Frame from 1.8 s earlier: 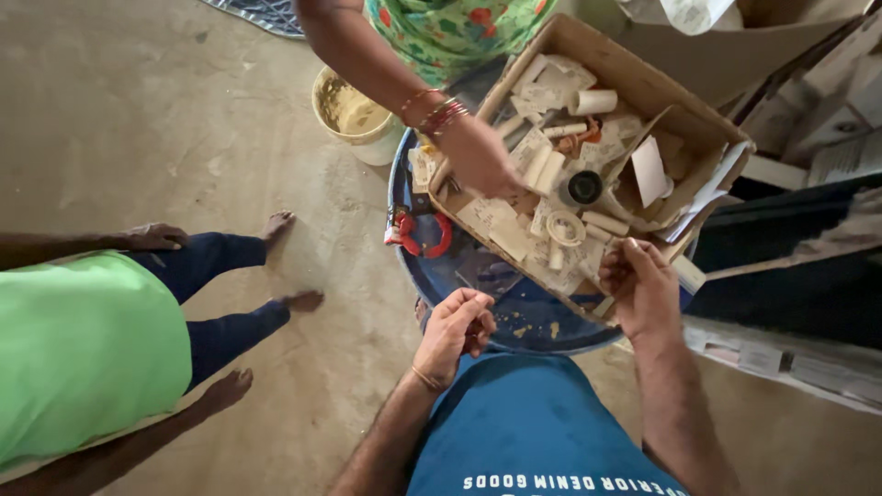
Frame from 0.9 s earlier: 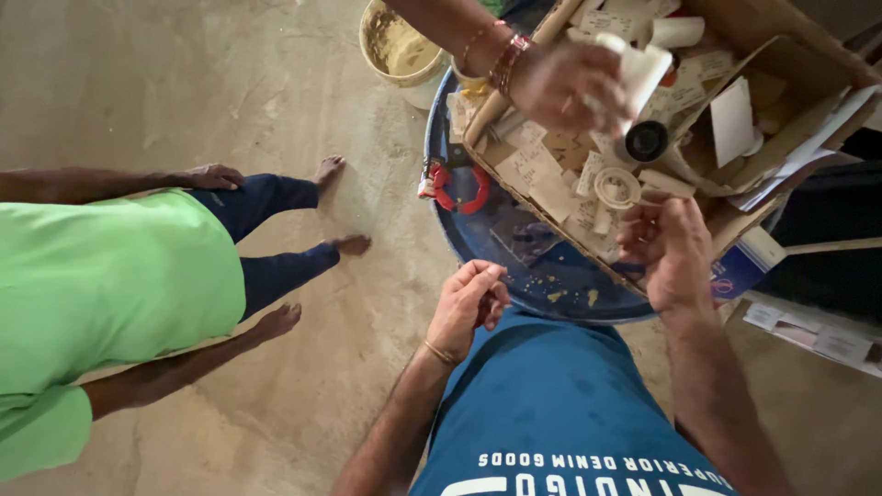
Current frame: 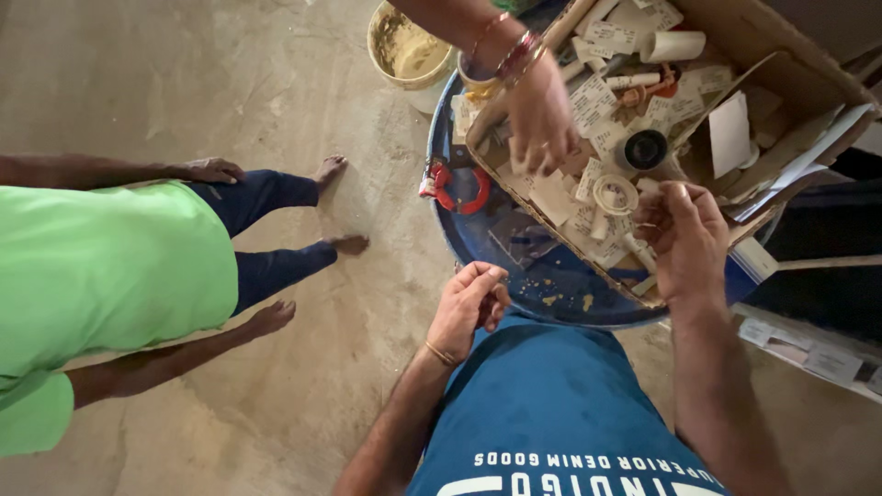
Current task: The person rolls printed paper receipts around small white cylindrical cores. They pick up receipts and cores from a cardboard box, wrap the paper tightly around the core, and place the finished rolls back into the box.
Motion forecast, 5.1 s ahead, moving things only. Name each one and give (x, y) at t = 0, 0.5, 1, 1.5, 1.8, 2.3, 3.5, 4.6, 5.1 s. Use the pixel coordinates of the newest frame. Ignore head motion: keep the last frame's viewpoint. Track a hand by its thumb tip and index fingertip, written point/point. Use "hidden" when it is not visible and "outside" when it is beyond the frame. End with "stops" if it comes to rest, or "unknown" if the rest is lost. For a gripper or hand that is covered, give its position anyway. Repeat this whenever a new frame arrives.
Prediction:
white receipt paper roll: (597, 125) (597, 125) (554, 179) (570, 261) (569, 268) (612, 282) (605, 315) (596, 335) (637, 347)
left hand: (494, 269)/(500, 278) (503, 269)/(508, 277) (514, 256)/(519, 241) (548, 246)/(554, 234) (535, 237)/(544, 239) (526, 249)/(555, 241) (584, 326)/(600, 268) (540, 345)/(583, 269) (617, 333)/(654, 271)
right hand: (679, 189)/(668, 188) (569, 202)/(568, 182) (560, 206)/(561, 188) (585, 289)/(578, 282) (581, 304)/(588, 299) (597, 297)/(592, 277) (621, 293)/(619, 271) (619, 348)/(626, 295) (620, 288)/(627, 272)

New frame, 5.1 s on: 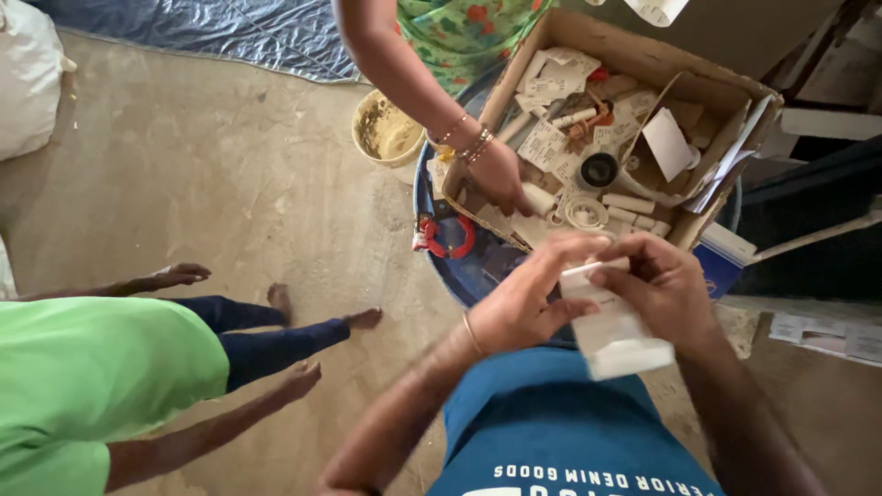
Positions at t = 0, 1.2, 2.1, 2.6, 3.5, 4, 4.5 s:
white receipt paper roll: (612, 317) (584, 309) (575, 298) (572, 300) (563, 297) (568, 311) (570, 321)
left hand: (592, 307)/(602, 241) (571, 306)/(573, 291) (576, 303)/(560, 265) (558, 304)/(558, 274) (554, 310)/(552, 290) (556, 321)/(561, 302) (559, 327)/(564, 303)
right hand: (598, 274)/(601, 259) (594, 299)/(591, 284) (558, 332)/(576, 250) (590, 295)/(589, 286) (570, 316)/(567, 280) (579, 316)/(578, 299) (578, 314)/(578, 306)

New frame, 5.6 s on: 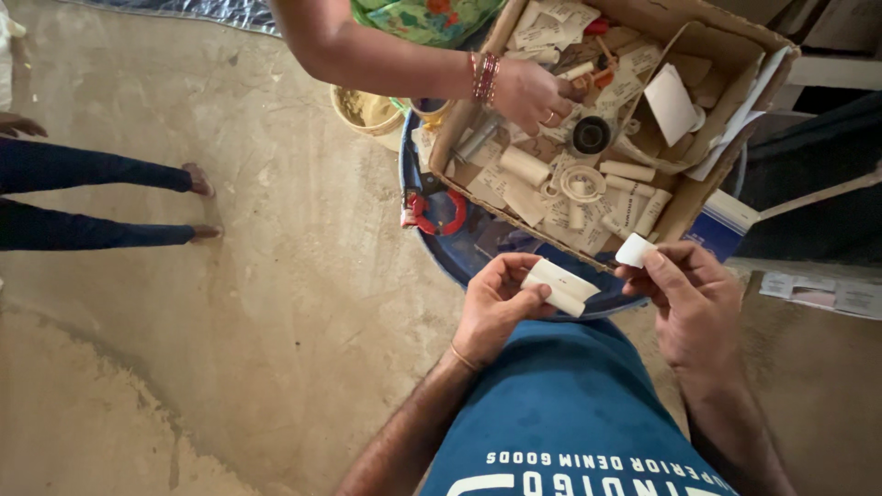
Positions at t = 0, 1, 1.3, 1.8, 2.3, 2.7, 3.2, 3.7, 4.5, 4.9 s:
white receipt paper roll: (560, 287) (497, 249) (528, 267) (561, 287) (559, 282) (568, 276) (559, 282) (553, 305) (591, 290) (602, 282)
small white paper scrap: (635, 251) (553, 275) hidden hidden hidden hidden hidden hidden hidden hidden
curled white receipt strip: hidden hidden hidden hidden hidden hidden hidden hidden (636, 219) (654, 212)
left hand: (542, 285)/(540, 262) (484, 251)/(483, 239) (510, 274)/(511, 254) (539, 313)/(538, 290) (551, 290)/(537, 271) (546, 300)/(531, 259) (537, 307)/(533, 274) (549, 323)/(547, 271) (574, 288)/(571, 283) (581, 297)/(584, 276)
right hand: (658, 254)/(646, 251) (560, 299)/(552, 282) (565, 285)/(566, 269) (583, 278)/(575, 278) (574, 289)/(577, 282) (591, 268)/(609, 252) (562, 302)/(562, 277) (567, 308)/(563, 296) (652, 230)/(635, 224) (676, 223)/(655, 217)

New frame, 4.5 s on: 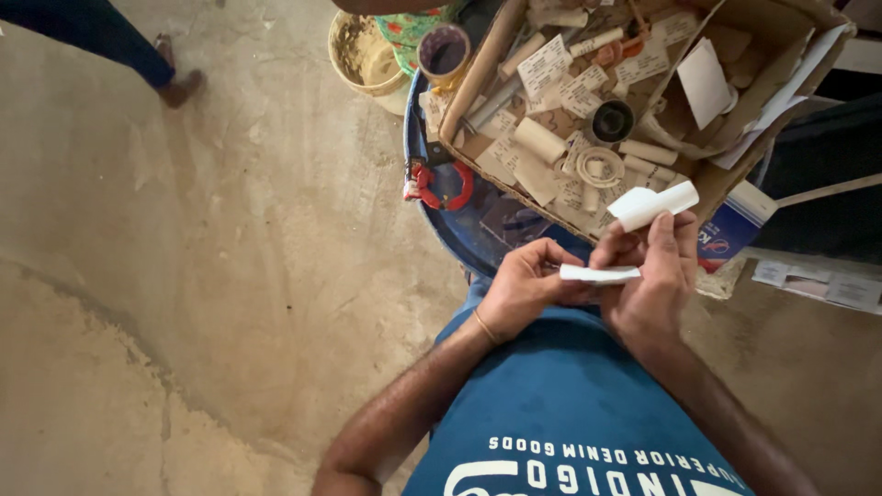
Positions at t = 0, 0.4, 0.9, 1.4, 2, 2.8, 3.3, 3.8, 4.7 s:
white receipt paper roll: (598, 276) (610, 268) (619, 272) (616, 278) (595, 296) (585, 292) (582, 284) (585, 285) (588, 259)
curled white receipt strip: (653, 204) (674, 198) (680, 205) (672, 208) (604, 274) (591, 274) (593, 270) hidden hidden
left hand: (579, 272)/(576, 267) (588, 283)/(592, 261) (596, 284)/(591, 272) (597, 291)/(595, 271) (574, 301)/(577, 282) (571, 303)/(578, 270) (567, 289)/(567, 270) (556, 267)/(559, 276) (560, 261)/(558, 258)
right hand: (670, 217)/(652, 210) (696, 211)/(674, 203) (697, 218)/(679, 214) (694, 223)/(675, 217) (624, 286)/(617, 274) (604, 310)/(605, 264) (601, 295)/(607, 255) (600, 298)/(600, 270) (615, 273)/(614, 262)

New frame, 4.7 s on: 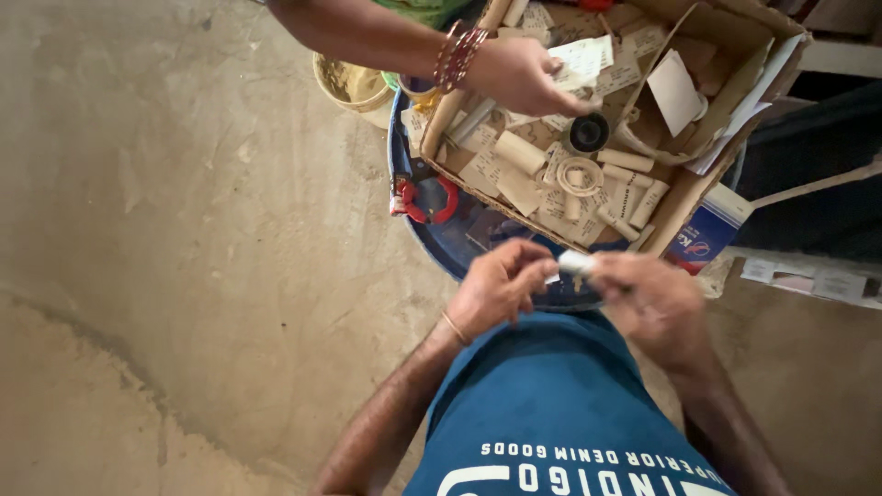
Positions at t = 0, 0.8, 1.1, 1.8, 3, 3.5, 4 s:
white receipt paper roll: (579, 263) (622, 208) stops
white receipt paper roll: (520, 152) (567, 140) (593, 233) (554, 274) (605, 281) (612, 278) (589, 317)
left hand: (549, 268)/(547, 264) (556, 157)/(561, 122) (585, 247)/(589, 192) (532, 291)/(565, 242) (575, 314)/(585, 238) (550, 311)/(563, 235) (548, 310)/(604, 268)
right hand: (603, 280)/(601, 268) (643, 242)/(662, 214) (581, 271)/(614, 191) (594, 296)/(588, 292) (609, 284)/(629, 247) (639, 268)/(651, 238) (597, 281)/(595, 254)

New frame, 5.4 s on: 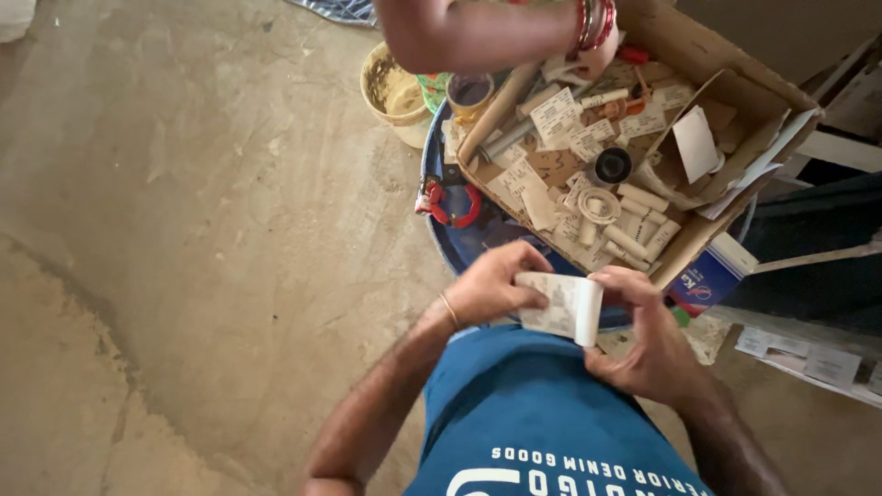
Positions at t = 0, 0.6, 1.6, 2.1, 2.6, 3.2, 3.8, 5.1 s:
white receipt paper roll: (562, 306) (557, 306) (581, 307) (578, 312) (576, 291) (569, 287) (571, 305) (575, 301)
left hand: (550, 301)/(552, 269) (511, 289)/(508, 259) (568, 297)/(579, 282) (568, 311)/(564, 298) (575, 297)/(561, 261) (558, 282)/(550, 259) (558, 310)/(557, 280) (554, 288)/(559, 291)
right hand: (579, 351)/(600, 277) (602, 354)/(623, 281) (592, 310)/(596, 287) (586, 306)/(582, 289) (579, 301)/(590, 252) (576, 300)/(572, 285) (585, 311)/(582, 293) (581, 343)/(585, 289)

